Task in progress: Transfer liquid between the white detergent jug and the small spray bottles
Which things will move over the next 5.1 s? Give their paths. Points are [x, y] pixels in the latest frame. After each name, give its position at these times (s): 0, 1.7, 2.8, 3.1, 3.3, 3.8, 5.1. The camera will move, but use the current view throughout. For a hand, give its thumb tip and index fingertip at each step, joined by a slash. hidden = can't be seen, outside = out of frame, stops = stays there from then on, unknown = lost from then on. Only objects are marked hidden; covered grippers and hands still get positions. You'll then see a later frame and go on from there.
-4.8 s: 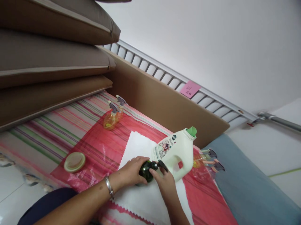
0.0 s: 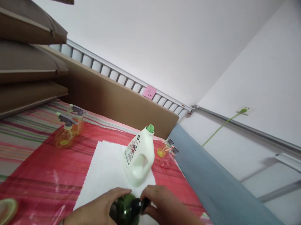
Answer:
dark green pump bottle: [126, 209] [161, 176] stops
yellow-green spray bottle: [64, 137] [64, 137] [100, 157] [107, 182] [104, 187] [109, 185] [101, 177]
grey and green trigger spray head: [67, 120] [67, 120] [114, 141] [115, 167] [109, 160] [95, 154] [70, 153]
left hand: outside/[131, 192] [119, 213]/[122, 187] [100, 161]/[102, 161] [115, 178]/[116, 165] [112, 172]/[116, 163] [101, 162]/[108, 159] [89, 154]/[95, 158]

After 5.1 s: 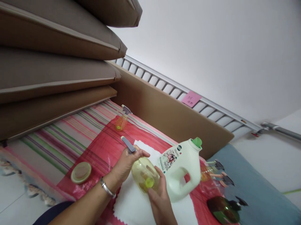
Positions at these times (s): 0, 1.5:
yellow-green spray bottle: [145, 174] [154, 182]
grey and green trigger spray head: [128, 145] [134, 149]
right hand: [156, 182]/[153, 167] [150, 186]/[161, 175]

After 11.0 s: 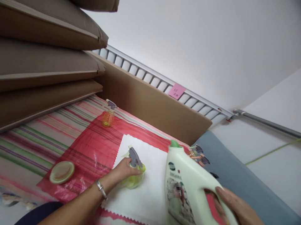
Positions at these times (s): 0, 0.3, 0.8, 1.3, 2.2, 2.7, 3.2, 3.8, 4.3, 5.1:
white detergent jug: hidden [181, 163] [162, 145] [156, 145] stops
grey and green trigger spray head: [134, 157] [134, 157] [134, 158] [135, 158] [185, 144] [173, 149] [146, 159] [147, 160] [144, 160] [143, 160]

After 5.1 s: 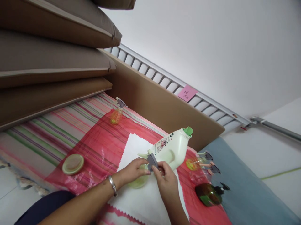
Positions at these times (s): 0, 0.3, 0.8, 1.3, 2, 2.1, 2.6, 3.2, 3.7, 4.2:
left hand: [152, 174]/[154, 167] [153, 172]/[152, 164] [153, 175]/[156, 168] [154, 177]/[153, 164] [154, 175]/[156, 168] [153, 176]/[155, 168] [153, 175]/[156, 168] [150, 183]/[150, 165] [150, 181]/[150, 164] [151, 178]/[150, 165]
right hand: [154, 165]/[155, 167] [154, 165]/[154, 167] [153, 165]/[154, 166] [153, 164]/[154, 167] [153, 165]/[154, 167] [153, 164]/[154, 167] [153, 165]/[154, 168] [149, 170]/[149, 165] [149, 169]/[150, 165] [150, 167]/[151, 162]

